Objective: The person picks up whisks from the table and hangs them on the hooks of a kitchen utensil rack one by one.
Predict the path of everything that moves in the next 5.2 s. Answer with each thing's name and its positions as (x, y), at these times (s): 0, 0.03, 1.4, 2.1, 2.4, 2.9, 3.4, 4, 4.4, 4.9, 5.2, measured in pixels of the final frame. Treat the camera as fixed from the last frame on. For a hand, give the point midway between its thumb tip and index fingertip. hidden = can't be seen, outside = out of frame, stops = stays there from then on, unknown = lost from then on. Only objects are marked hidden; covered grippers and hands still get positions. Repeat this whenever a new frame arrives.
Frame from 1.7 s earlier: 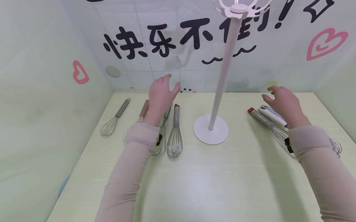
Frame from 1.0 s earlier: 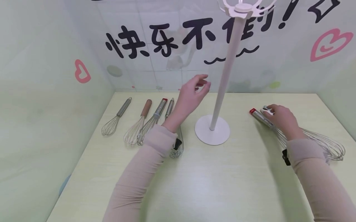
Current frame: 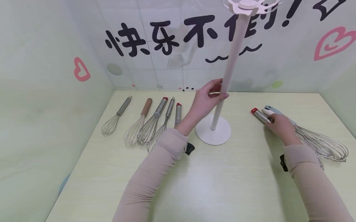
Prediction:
steel whisk with red cap: (270, 124) (270, 124) (269, 112) (270, 98) (273, 85) (276, 70) (278, 60) (282, 66) (283, 64) (290, 56) (293, 54)
white utensil rack with hooks: (229, 69) (229, 69) (230, 70) (230, 70) (230, 71) (230, 71) (230, 74) (229, 79) (229, 78) (230, 74) (230, 74)
left hand: (222, 87) (222, 87) (221, 90) (221, 90) (221, 90) (221, 90) (221, 92) (218, 99) (219, 98) (221, 93) (221, 92)
right hand: (261, 121) (261, 121) (259, 108) (262, 90) (266, 78) (270, 63) (273, 51) (279, 52) (278, 51) (284, 43) (285, 41)

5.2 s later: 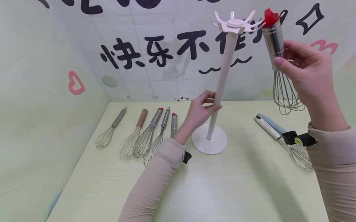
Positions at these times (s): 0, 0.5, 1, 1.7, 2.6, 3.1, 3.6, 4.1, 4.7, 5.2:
steel whisk with red cap: (279, 64) (266, 70) (250, 74) (243, 74) (240, 74) (237, 73) stops
right hand: (272, 52) (258, 60) (244, 67) (236, 70) (242, 76) (249, 91) (260, 107) (262, 117) (264, 125) (265, 127)

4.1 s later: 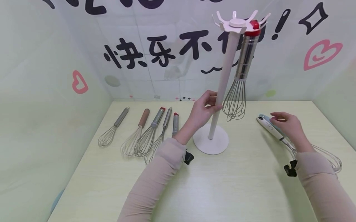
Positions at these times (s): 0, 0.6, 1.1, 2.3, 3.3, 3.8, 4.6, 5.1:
white-handled whisk: (280, 136) (280, 136) (278, 135) (275, 134) (276, 129) (276, 121) (277, 95) (285, 79)
right hand: (265, 116) (266, 124) (267, 127) (265, 130) (266, 123) (264, 110) (267, 84) (276, 67)

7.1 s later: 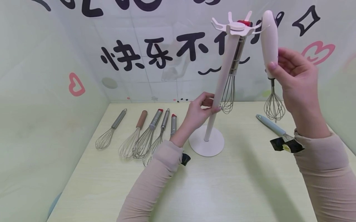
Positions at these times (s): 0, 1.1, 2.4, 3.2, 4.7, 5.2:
white-handled whisk: (271, 67) (257, 73) (251, 71) stops
right hand: (267, 56) (253, 64) (247, 71) (262, 83) (274, 116) (276, 121)

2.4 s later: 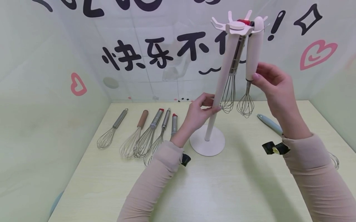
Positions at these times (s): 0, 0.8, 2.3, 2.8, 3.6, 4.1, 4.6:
blue-handled whisk: (281, 131) (281, 131) (281, 131) (281, 131) (287, 135) stops
right hand: (247, 70) (263, 83) (275, 116) (277, 121) (277, 127) (275, 128) (272, 129)

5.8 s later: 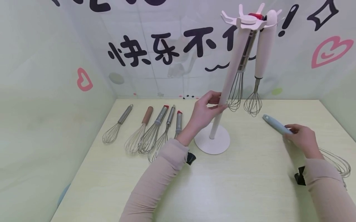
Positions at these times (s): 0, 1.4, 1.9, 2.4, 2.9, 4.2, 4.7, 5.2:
blue-handled whisk: (297, 138) (280, 115) (276, 110) (274, 106) (274, 100) (277, 82) (274, 76) (268, 74)
white utensil rack with hooks: (229, 80) (228, 81) (229, 81) (229, 81) (224, 81) (221, 79) stops
left hand: (220, 101) (220, 101) (220, 101) (220, 101) (215, 99) (212, 98) stops
right hand: (279, 130) (271, 103) (268, 100) (267, 96) (268, 90) (271, 72) (269, 66) (264, 65)

